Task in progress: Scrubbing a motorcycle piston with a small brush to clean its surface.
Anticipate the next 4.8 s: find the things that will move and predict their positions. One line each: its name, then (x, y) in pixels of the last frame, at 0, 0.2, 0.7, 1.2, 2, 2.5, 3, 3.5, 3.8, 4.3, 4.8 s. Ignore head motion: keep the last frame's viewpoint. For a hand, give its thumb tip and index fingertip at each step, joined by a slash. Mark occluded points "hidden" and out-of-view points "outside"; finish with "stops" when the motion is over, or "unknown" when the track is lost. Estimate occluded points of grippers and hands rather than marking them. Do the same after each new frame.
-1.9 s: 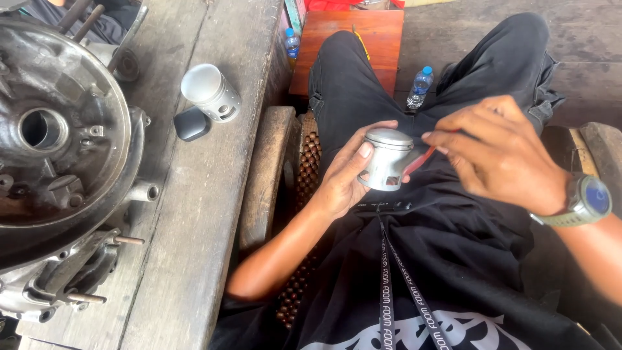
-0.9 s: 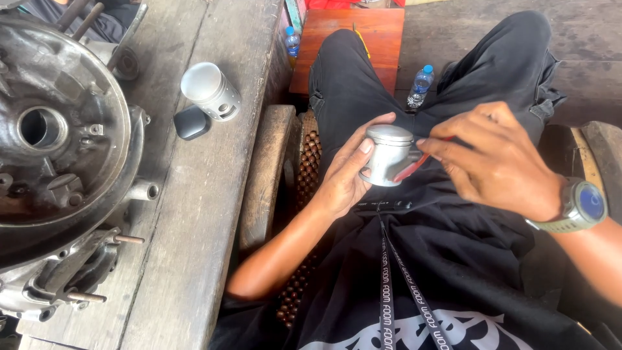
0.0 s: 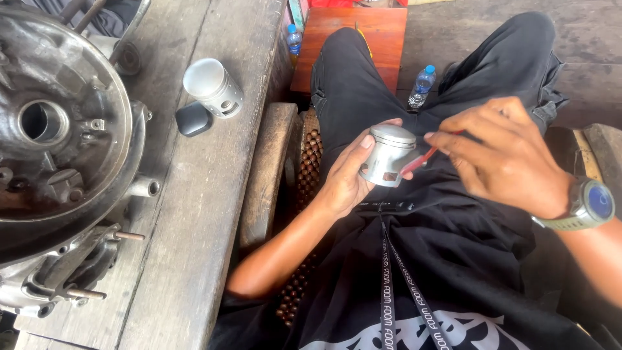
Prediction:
left hand: (368, 138)/(399, 123) (368, 137)/(396, 119) (368, 139)/(398, 119) (369, 139)/(389, 125) (368, 137)/(386, 127) (364, 134)/(388, 126) (365, 133)/(383, 129) (365, 132)/(386, 129) (366, 134)/(385, 126) (376, 149)/(384, 126) (367, 143)/(382, 125)
right hand: (458, 147)/(432, 141) (453, 152)/(428, 143) (449, 160)/(424, 147) (463, 141)/(440, 133) (463, 143)/(437, 133) (449, 156)/(424, 144) (459, 146)/(431, 137) (456, 149)/(428, 139) (460, 145)/(432, 136) (451, 152)/(425, 142) (453, 144)/(429, 138)

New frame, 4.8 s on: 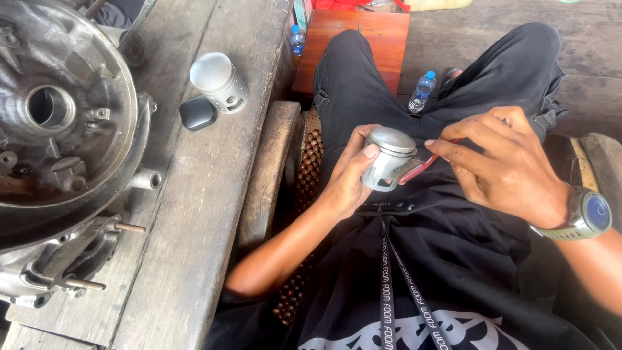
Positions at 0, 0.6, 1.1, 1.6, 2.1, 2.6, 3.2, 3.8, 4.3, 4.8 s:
left hand: (372, 149)/(386, 132) (378, 152)/(388, 135) (386, 159)/(387, 135) (378, 153)/(391, 136) (385, 156)/(398, 140) (380, 152)/(396, 142) (371, 140)/(397, 137) (372, 139)/(391, 139) (371, 137)/(404, 141) (370, 134)/(404, 139)

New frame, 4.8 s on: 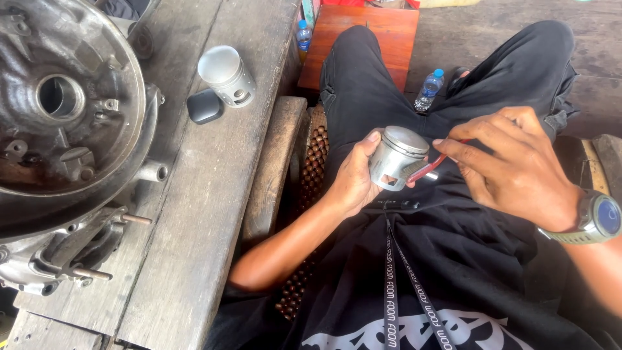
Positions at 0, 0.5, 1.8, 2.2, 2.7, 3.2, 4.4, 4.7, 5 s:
small red-handled brush: (443, 157) (443, 156) (446, 160) (443, 165) (451, 162) (443, 170) stops
left hand: (374, 132)/(409, 137) (388, 148)/(405, 138) (378, 149)/(400, 129) (382, 152)/(407, 128) (382, 151)/(409, 132) (385, 153)/(408, 132) (377, 146)/(412, 131) stops
right hand: (466, 157)/(442, 146) (467, 159)/(441, 148) (466, 158)/(459, 143) (468, 165)/(465, 166) (474, 163)/(467, 161) (468, 173)/(460, 169) stops

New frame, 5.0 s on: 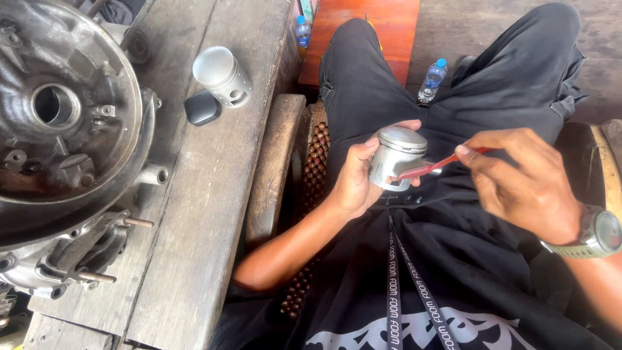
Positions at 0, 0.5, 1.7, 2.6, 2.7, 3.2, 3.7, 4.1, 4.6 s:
small red-handled brush: (447, 160) (444, 165) (446, 165) (442, 168) (445, 166) (450, 159) (444, 167) (457, 162) (465, 154)
left hand: (374, 141)/(414, 123) (377, 138)/(416, 122) (386, 150)/(413, 127) (388, 156)/(410, 127) (386, 154)/(410, 128) (373, 142)/(413, 122) (376, 142)/(416, 122) (380, 141)/(420, 123) (382, 136)/(422, 121)
right hand: (477, 164)/(465, 158) (473, 168)/(460, 162) (476, 168)/(464, 162) (473, 170)/(459, 165) (475, 169)/(463, 163) (481, 164)/(464, 155) (477, 167)/(457, 159) (483, 161)/(470, 156) (491, 154)/(478, 145)

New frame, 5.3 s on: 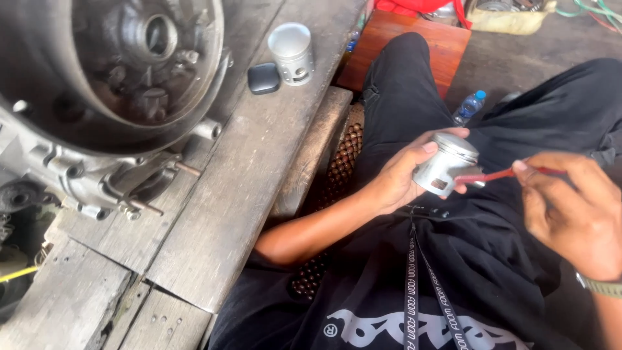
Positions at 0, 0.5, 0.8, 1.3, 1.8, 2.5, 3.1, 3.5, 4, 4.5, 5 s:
silver piston with rings and protruding pin: (445, 164) (441, 164) (438, 164) stops
small red-handled brush: (504, 173) (487, 176) (491, 170) (478, 180) (490, 174) (479, 178) (484, 168) (484, 168) (479, 173) (492, 165) (486, 170)
left hand: (434, 150)/(464, 132) (427, 147)/(460, 132) (425, 144)/(458, 134) (424, 143)/(459, 133) (423, 144)/(457, 134) (421, 144)/(456, 135) (414, 138)/(450, 131) (418, 138)/(453, 133) (417, 139)/(454, 136) stops
right hand: (533, 180)/(521, 171) (521, 186)/(508, 178) (522, 181)/(510, 171) (510, 187)/(498, 180) (520, 180)/(509, 173) (511, 184)/(499, 181) (512, 173)/(506, 169) (515, 175)/(504, 168) (513, 182)/(496, 170) (526, 173)/(512, 166) (518, 174)/(506, 172)

